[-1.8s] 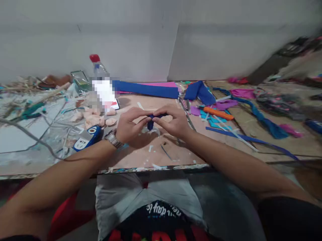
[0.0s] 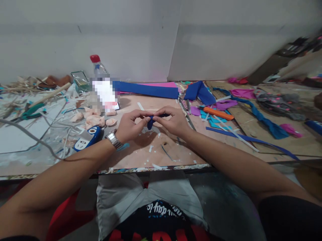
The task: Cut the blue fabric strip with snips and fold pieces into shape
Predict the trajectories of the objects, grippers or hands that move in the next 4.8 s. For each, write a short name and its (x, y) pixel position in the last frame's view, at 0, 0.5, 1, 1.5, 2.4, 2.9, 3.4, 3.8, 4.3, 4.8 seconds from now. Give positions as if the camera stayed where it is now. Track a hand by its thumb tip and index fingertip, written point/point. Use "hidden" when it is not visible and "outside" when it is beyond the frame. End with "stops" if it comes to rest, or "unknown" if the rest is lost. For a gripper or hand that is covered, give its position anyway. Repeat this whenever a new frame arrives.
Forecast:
small blue fabric piece: (150, 123) (150, 123) (150, 118) (152, 124) (151, 119) (154, 116) (152, 115) (153, 114) (152, 117) (152, 121)
left hand: (150, 118)/(153, 114) (150, 119)/(151, 116) (154, 121)/(152, 109) (154, 120)/(151, 103) (151, 116)/(149, 106) (152, 117)/(147, 112) (151, 115)/(148, 117) (151, 113)/(147, 117) (149, 113)/(149, 108) (152, 119)/(152, 114)

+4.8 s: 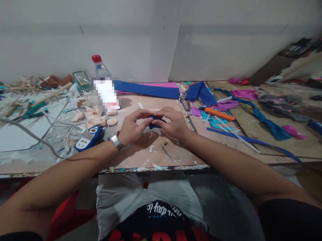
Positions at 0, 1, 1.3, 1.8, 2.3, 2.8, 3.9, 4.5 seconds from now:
small blue fabric piece: (153, 121) (152, 122) (153, 123) (152, 122) (150, 128) (151, 117) stops
left hand: (153, 119)/(153, 115) (152, 117)/(150, 114) (151, 118)/(151, 115) (151, 118)/(150, 110) (152, 119)/(152, 107) (150, 120)/(150, 110) (148, 113)/(147, 115) (146, 113)/(147, 112)
right hand: (151, 122)/(151, 118) (153, 119)/(153, 117) (153, 118)/(154, 118) (153, 117)/(153, 119) (152, 123)/(146, 118) (154, 118)/(155, 112) (155, 115)/(158, 113) (155, 113)/(159, 112)

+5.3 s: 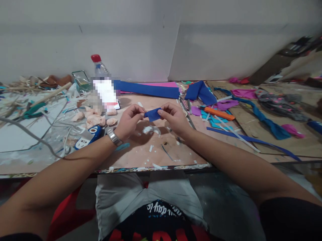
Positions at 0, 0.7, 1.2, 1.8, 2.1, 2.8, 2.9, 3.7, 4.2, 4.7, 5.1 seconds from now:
small blue fabric piece: (152, 114) (149, 118) (152, 124) (153, 123) (152, 124) (153, 123) (153, 123) (152, 119) (152, 119) (154, 118) (149, 113)
left hand: (144, 115)/(142, 114) (152, 121)/(151, 114) (152, 119)/(153, 114) (152, 118)/(153, 114) (151, 117)/(154, 114) (151, 118)/(155, 115) (152, 119)/(155, 115) (155, 121)/(155, 122) (155, 124)/(154, 125) (156, 124)/(154, 127) (151, 117)/(151, 120)
right hand: (156, 111)/(160, 112) (153, 118)/(153, 112) (154, 118)/(152, 116) (153, 120)/(154, 114) (153, 119)/(153, 118) (154, 117)/(156, 117) (154, 117)/(156, 116) (152, 119)/(150, 112) (151, 121)/(152, 119) (151, 120)/(154, 121) (155, 121)/(150, 116)

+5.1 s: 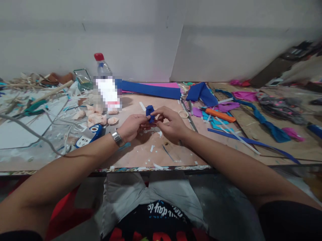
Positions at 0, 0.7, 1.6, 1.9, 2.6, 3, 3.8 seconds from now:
small blue fabric piece: (150, 113) (153, 113) (151, 114) (152, 115) (157, 120) (158, 119) (159, 118)
left hand: (152, 117)/(153, 120) (154, 118)/(155, 121) (151, 120)/(151, 123) (154, 118)/(153, 122) (156, 122)/(153, 127) stops
right hand: (157, 121)/(152, 116) (153, 120)/(157, 119) (154, 122)/(149, 121) (153, 122)/(151, 123) (152, 124)/(151, 120) (153, 122)/(151, 118) (153, 120)/(154, 117)

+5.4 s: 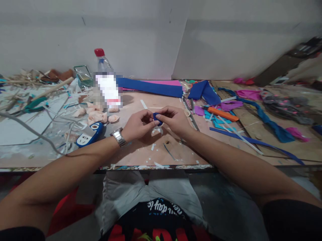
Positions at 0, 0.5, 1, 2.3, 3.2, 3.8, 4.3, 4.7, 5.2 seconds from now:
left hand: (160, 122)/(154, 121) (153, 117)/(154, 120) (155, 115)/(154, 123) (152, 120)/(154, 126) (156, 119)/(154, 127) (156, 116)/(155, 123) stops

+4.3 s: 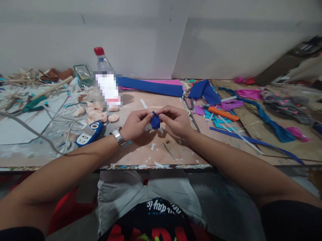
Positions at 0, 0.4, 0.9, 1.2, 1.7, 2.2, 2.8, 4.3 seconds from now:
left hand: (155, 113)/(156, 120) (156, 116)/(155, 122) (157, 115)/(154, 123) (157, 117)/(156, 120) (156, 123)/(154, 125) (155, 121)/(156, 121) (158, 114)/(156, 118) (155, 113)/(154, 119)

